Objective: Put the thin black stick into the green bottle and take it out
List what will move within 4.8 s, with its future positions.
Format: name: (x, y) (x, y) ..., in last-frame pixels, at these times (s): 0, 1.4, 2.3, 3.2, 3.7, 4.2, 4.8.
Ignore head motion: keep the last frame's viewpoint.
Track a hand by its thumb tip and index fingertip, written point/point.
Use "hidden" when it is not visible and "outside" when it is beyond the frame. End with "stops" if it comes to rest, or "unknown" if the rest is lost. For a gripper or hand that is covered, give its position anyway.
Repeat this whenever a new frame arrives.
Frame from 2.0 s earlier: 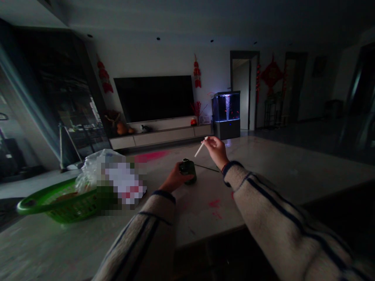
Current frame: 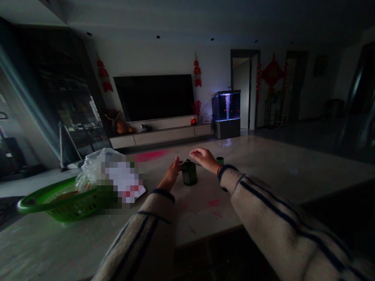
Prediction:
thin black stick: (201, 165) (202, 165) (202, 143) (186, 161) (187, 160) (192, 152) (198, 153)
left hand: (178, 156)/(185, 162) (177, 157)/(182, 162) (185, 160)/(184, 162) (169, 158)/(167, 152) (169, 158)/(166, 153) (172, 158)/(171, 158) (180, 161)/(179, 161)
right hand: (191, 155)/(190, 155) (205, 171)/(207, 170) (199, 155)/(199, 156) (196, 170)/(196, 172) (197, 166)/(197, 170) (201, 148)/(197, 156) (197, 157)/(195, 153)

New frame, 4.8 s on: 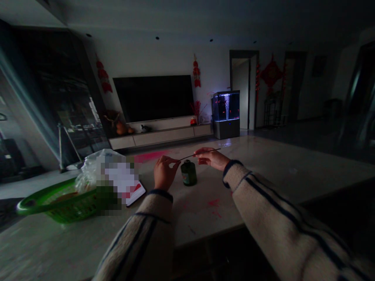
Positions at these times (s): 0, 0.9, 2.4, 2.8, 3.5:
thin black stick: (198, 154) (211, 136) (193, 151) (192, 152) (191, 153)
right hand: (197, 157)/(194, 153) (209, 135)/(205, 138) (191, 158)/(188, 157) (194, 174)/(187, 159) (187, 185)/(184, 173)

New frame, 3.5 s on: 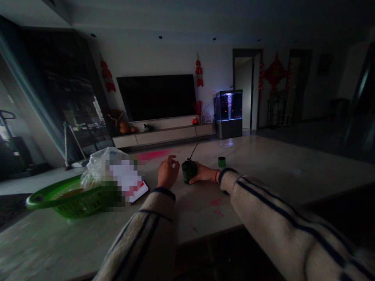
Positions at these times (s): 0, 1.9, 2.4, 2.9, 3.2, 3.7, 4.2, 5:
green glass bottle: (190, 172) hidden hidden (190, 157) stops
thin black stick: (193, 152) hidden hidden (191, 142) stops

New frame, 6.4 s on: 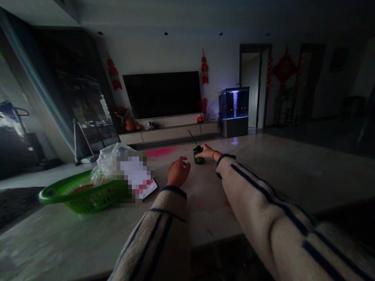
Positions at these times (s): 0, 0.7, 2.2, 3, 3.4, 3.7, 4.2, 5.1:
right hand: (196, 158)/(199, 148) (198, 160)/(201, 145) (199, 166)/(198, 160) (198, 165)/(196, 159) (199, 164)/(196, 159) (199, 163)/(196, 158) (206, 155)/(203, 152) (192, 159)/(197, 149)

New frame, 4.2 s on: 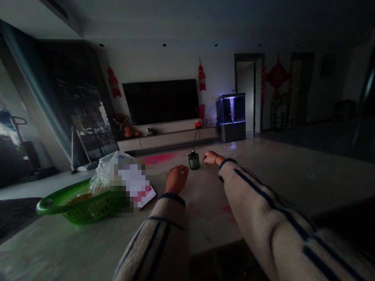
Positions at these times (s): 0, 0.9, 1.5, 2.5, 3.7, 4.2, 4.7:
thin black stick: (194, 144) (194, 144) (195, 144) (195, 144) (197, 143) (204, 128) (220, 162)
short white stick: (193, 151) (193, 151) (194, 151) (194, 151) (194, 151) (200, 141) (227, 170)
left hand: (186, 169)/(188, 171) (185, 171)/(185, 165) (186, 172)/(186, 168) (182, 179)/(186, 162) (187, 183)/(184, 176) stops
right hand: (204, 161)/(202, 158) (191, 165)/(196, 155) (205, 143)/(206, 143) (198, 154)/(198, 146) (191, 150)/(192, 151) (203, 131)/(202, 133) (218, 163)/(219, 163)

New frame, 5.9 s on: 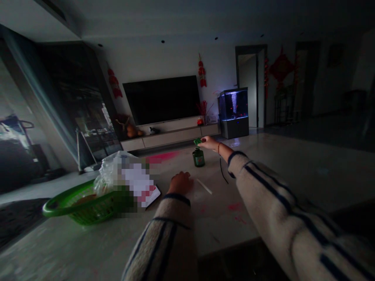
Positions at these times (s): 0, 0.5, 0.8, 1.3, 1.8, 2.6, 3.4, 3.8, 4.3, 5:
green glass bottle: (199, 158) (199, 158) (199, 158) (200, 158) (203, 169) (203, 172) (198, 171) (197, 169) (200, 168) (206, 165)
short white stick: (204, 186) (211, 187) (215, 188) (215, 188) (215, 188) (215, 188) (219, 184) (223, 165) (215, 165) (218, 168)
green bottle cap: (197, 141) (196, 145) (198, 145) (199, 147) (200, 155) (200, 158) (195, 157) (195, 156) (198, 155) (204, 153)
right hand: (198, 146)/(198, 144) (196, 151)/(196, 145) (196, 152)/(197, 144) (194, 157)/(199, 155) (200, 166)/(200, 164) (214, 147)/(210, 157) (218, 185)/(220, 186) (222, 169)/(227, 173) (215, 168)/(215, 167) (227, 145)/(233, 163)

